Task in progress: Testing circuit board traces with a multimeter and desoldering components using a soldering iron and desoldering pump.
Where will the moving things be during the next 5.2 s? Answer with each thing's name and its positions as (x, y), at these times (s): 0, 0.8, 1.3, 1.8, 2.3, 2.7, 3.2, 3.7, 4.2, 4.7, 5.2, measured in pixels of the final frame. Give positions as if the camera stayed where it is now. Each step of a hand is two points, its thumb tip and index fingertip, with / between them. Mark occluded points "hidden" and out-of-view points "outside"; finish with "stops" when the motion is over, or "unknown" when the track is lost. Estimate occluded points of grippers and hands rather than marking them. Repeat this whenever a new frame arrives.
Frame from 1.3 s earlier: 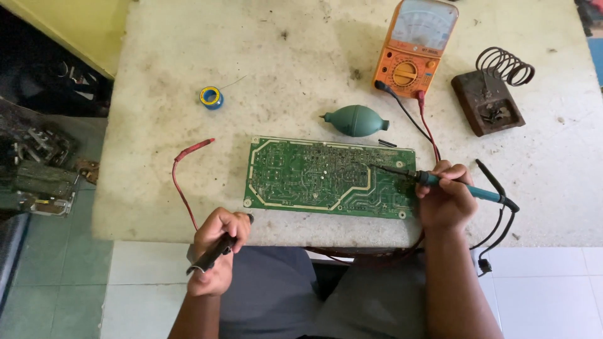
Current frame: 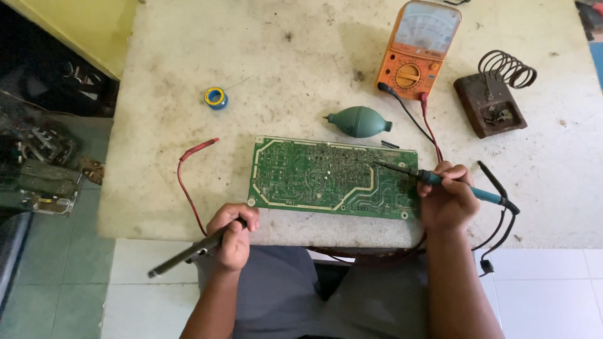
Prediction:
teal-handled soldering iron: (446, 183) (445, 182) (446, 182) (446, 183) (448, 179) (426, 181) (424, 181) (423, 181) (425, 182) (420, 179) (420, 179)
black and grey desoldering pump: (203, 246) (207, 247) (208, 249) (208, 249) (200, 260) (262, 196) (290, 174) (300, 179) (306, 167) stops
left hand: (236, 223)/(253, 219) (241, 224)/(255, 217) (243, 225)/(256, 218) (243, 225)/(256, 219) (196, 255)/(213, 223) (275, 183)/(283, 165) (312, 171)/(308, 155) (325, 173)/(317, 157) (322, 166)/(315, 153) (314, 162)/(317, 152) (314, 164)/(317, 156)
right hand: (444, 186)/(446, 180) (447, 184)/(447, 179) (450, 183)/(448, 177) (450, 183)/(448, 178) (449, 183)/(450, 176) (417, 180)/(425, 176) (417, 179)/(424, 177) (416, 180)/(422, 178) (417, 180)/(423, 177) (409, 179)/(418, 176) (410, 179)/(418, 176)

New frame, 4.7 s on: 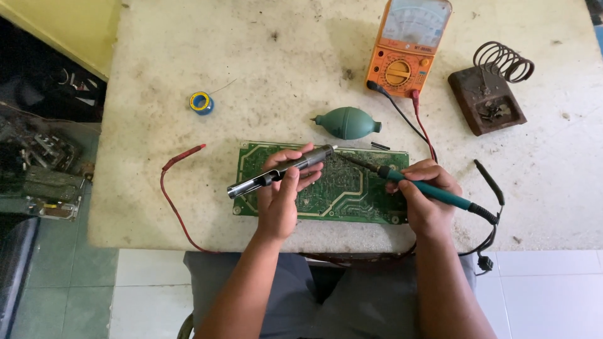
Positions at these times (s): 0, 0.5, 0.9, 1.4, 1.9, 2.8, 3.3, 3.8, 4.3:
teal-handled soldering iron: (409, 182) (409, 182) (410, 183) (419, 182) stops
black and grey desoldering pump: (282, 170) (283, 172) (285, 173) (242, 194) (132, 247) (179, 228) (181, 236) (189, 230) (191, 228)
left hand: (293, 169)/(298, 157) (294, 170)/(299, 162) (297, 170)/(301, 163) (246, 192)/(258, 179) (136, 235)/(150, 230) (148, 242)/(201, 232) (149, 268)/(199, 238) (168, 238)/(218, 220) (193, 227)/(187, 217)
right hand: (398, 182)/(407, 179) (399, 181)/(407, 179) (399, 181)/(408, 180) (412, 182)/(418, 180) (418, 183)/(421, 181) stops

